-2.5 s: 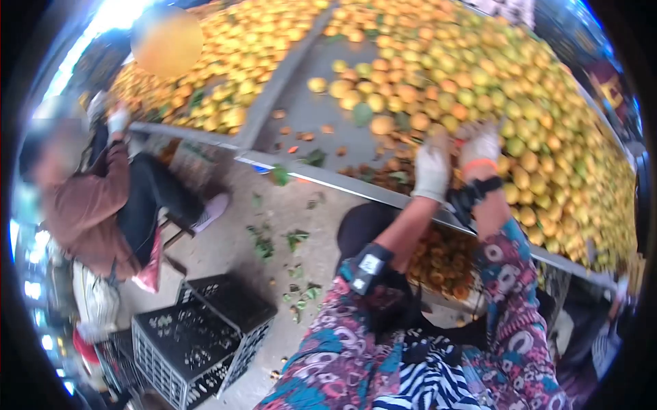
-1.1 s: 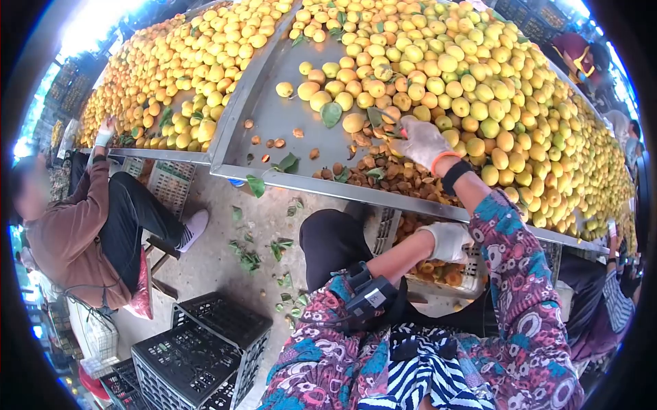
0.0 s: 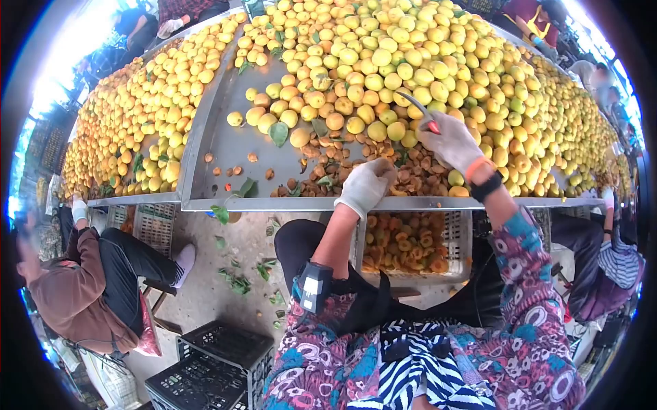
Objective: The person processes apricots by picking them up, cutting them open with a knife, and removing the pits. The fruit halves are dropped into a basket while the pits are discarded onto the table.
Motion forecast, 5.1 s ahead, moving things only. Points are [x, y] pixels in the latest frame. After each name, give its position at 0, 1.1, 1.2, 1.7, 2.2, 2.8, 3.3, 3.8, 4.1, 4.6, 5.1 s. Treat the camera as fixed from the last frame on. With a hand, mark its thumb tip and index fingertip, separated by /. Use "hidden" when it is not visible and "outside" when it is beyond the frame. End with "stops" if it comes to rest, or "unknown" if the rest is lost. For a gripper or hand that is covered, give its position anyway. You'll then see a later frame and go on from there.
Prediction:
curved knife with red handle: [427, 118] [387, 134] [393, 126] [410, 130] [382, 159] [408, 166] [414, 165] [470, 144] [501, 177] [484, 194] [508, 197]
yellow apricot: hidden [387, 147] [387, 146] [361, 151] [343, 141] [356, 159] [363, 163] [339, 157] [374, 161] [404, 170] [434, 179]
yellow-green apricot: hidden hidden hidden hidden hidden [408, 153] [408, 153] [408, 153] [408, 153] [410, 151] [444, 159]
left hand: [393, 176]/[390, 174] [375, 161]/[368, 157] [374, 156]/[371, 154] [347, 143]/[366, 136] [328, 142]/[346, 124] [355, 166]/[358, 132] [369, 177]/[371, 143] [339, 151]/[340, 139] [378, 155]/[378, 146] [412, 153]/[400, 136] [447, 162]/[439, 153]
right hand: [425, 135]/[425, 128] [390, 148]/[395, 139] [387, 149]/[393, 141] [406, 126]/[401, 136] [378, 171]/[384, 163] [407, 180]/[410, 169] [415, 179]/[420, 173] [462, 151]/[460, 141] [492, 178]/[487, 178] [478, 203]/[476, 198] [504, 199]/[497, 198]

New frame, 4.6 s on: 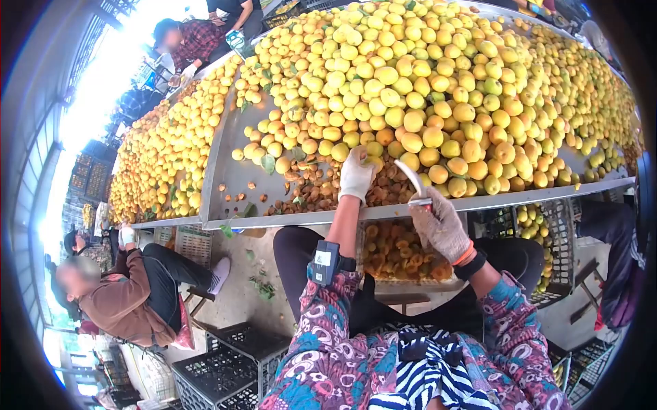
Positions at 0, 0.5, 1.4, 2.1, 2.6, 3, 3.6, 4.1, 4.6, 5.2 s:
curved knife with red handle: [422, 200] [457, 197] [433, 238] [452, 209] [410, 200] [422, 177] [411, 241] [415, 285] [505, 282] [576, 303]
yellow apricot: [345, 185] [371, 191] [290, 368] hidden hidden hidden hidden [218, 384] [403, 290] hidden
yellow-green apricot: [374, 163] [378, 170] hidden hidden hidden hidden hidden hidden [429, 285] hidden
left hand: [375, 164]/[364, 150] [379, 173]/[378, 164] [284, 355]/[285, 353] [326, 401]/[326, 402] [325, 364]/[323, 367] [322, 373]/[320, 375] [336, 407]/[332, 407] [244, 396]/[245, 392] [429, 279]/[437, 275] [543, 225]/[543, 210]
right hand: [412, 210]/[412, 205] [452, 202]/[448, 201] [430, 264]/[418, 252] [441, 231]/[432, 224] [398, 185]/[393, 189] [406, 171]/[402, 173] [379, 264]/[376, 254] [386, 307]/[379, 302] [505, 299]/[494, 293] [581, 304]/[574, 295]

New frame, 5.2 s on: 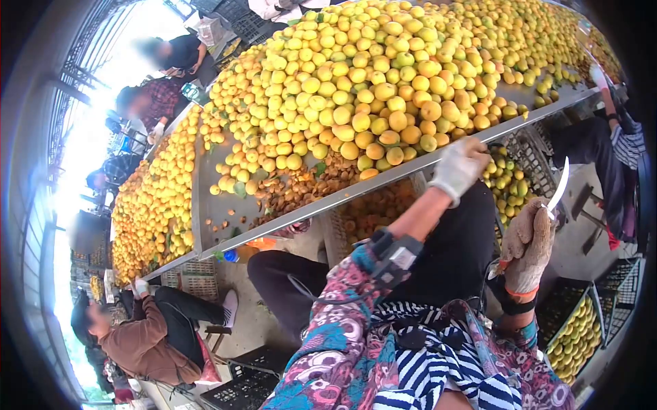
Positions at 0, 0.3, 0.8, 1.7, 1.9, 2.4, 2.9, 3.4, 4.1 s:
curved knife with red handle: [547, 212] [513, 199] [485, 157] [368, 161] [366, 152] [403, 95] [401, 104] stops
handful of brown apricot pits: hidden hidden hidden [230, 206] [230, 206] [230, 206] [249, 197] [268, 171] [497, 200]
left hand: [482, 156]/[478, 143] [375, 159]/[362, 149] [342, 177]/[328, 173] [279, 167]/[283, 167] [279, 166]/[284, 165] [263, 187]/[259, 187] [273, 182]/[266, 180] [298, 169]/[296, 163] [398, 135]/[397, 122]
right hand: [545, 206]/[533, 201] [505, 193]/[494, 195] [461, 158]/[447, 157] [331, 174]/[333, 178] [330, 166]/[333, 167] [378, 108]/[380, 104] [302, 175]/[313, 160] [296, 166]/[300, 164] [424, 146]/[420, 135]

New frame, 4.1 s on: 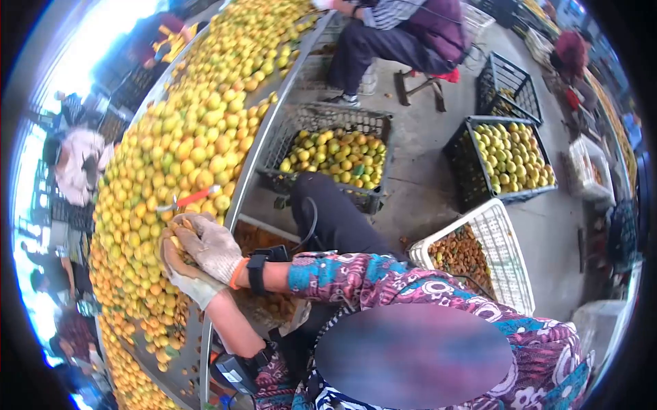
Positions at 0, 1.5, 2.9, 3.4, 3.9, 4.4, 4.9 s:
handful of brown apricot pits: hidden [171, 331] [171, 331] [171, 331] [175, 339] [166, 330] [132, 316]
left hand: [170, 240]/[168, 229] [179, 322]/[173, 317] [185, 302]/[178, 302] [181, 318]/[176, 321] [188, 316]/[190, 313] [177, 308]/[180, 302] [143, 293]/[145, 289]
right hand: [182, 232]/[182, 223] [184, 290]/[187, 283] [181, 287]/[171, 287] [168, 296]/[159, 289] [183, 307]/[187, 297] [181, 306]/[183, 303] [147, 286]/[150, 284]

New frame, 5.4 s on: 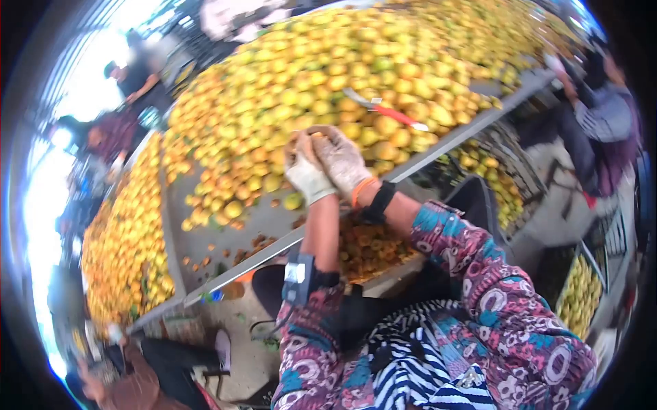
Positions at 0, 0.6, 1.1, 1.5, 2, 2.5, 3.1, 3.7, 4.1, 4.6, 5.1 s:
curved knife with red handle: [385, 110] [385, 110] [385, 110] [385, 110] [390, 103] [358, 177] [299, 207] [299, 211] [297, 220] [279, 211] [270, 217]
handful of brown apricot pits: [310, 147] [551, 323] hidden hidden hidden hidden hidden hidden hidden hidden hidden
yellow apricot: hidden hidden hidden [293, 214] [296, 207] [272, 202] [258, 204] [261, 214] [267, 220] [254, 216] [252, 206]
left hand: [302, 138]/[298, 137] [544, 325]/[555, 309] [510, 259]/[511, 256] [289, 218]/[289, 211] [304, 216]/[291, 206] [279, 211]/[265, 194] [271, 212]/[256, 190] [264, 220]/[262, 200] [279, 229]/[266, 209] [251, 217]/[257, 204] [249, 211]/[258, 200]
right hand: [314, 139]/[308, 135] [554, 320]/[552, 313] [535, 251]/[531, 246] [404, 150]/[400, 142] [387, 112]/[391, 102] [356, 180]/[354, 183] [298, 218]/[297, 210] [298, 222]/[300, 213] [297, 233]/[298, 223] [280, 228]/[277, 212] [272, 226]/[274, 214]

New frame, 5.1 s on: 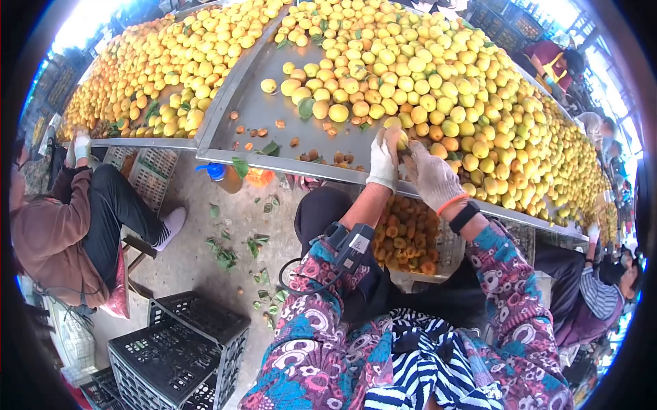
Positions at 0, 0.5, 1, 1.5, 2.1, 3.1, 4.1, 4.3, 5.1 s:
curved knife with red handle: [406, 152] [400, 139] [449, 158] [481, 207] [544, 204] [535, 218] [561, 226] [553, 229] [520, 196]
yellow apricot: [393, 128] [395, 127] [429, 161] [446, 216] [472, 228] [497, 262] [507, 243] [506, 251] [477, 231]
left hand: [393, 130]/[399, 129] [380, 127]/[391, 126] [424, 151]/[436, 159] [454, 196]/[459, 197] [474, 220]/[477, 217] [511, 253]/[502, 245] [517, 211]/[511, 220] [519, 222]/[515, 229] [483, 200]/[478, 203]
right hand: [408, 161]/[415, 153] [394, 149]/[394, 143] [437, 163]/[437, 162] [481, 213]/[473, 216] [550, 206]/[539, 197] [541, 231]/[544, 216] [573, 233]/[572, 219] [569, 240]/[562, 217] [523, 191]/[516, 186]

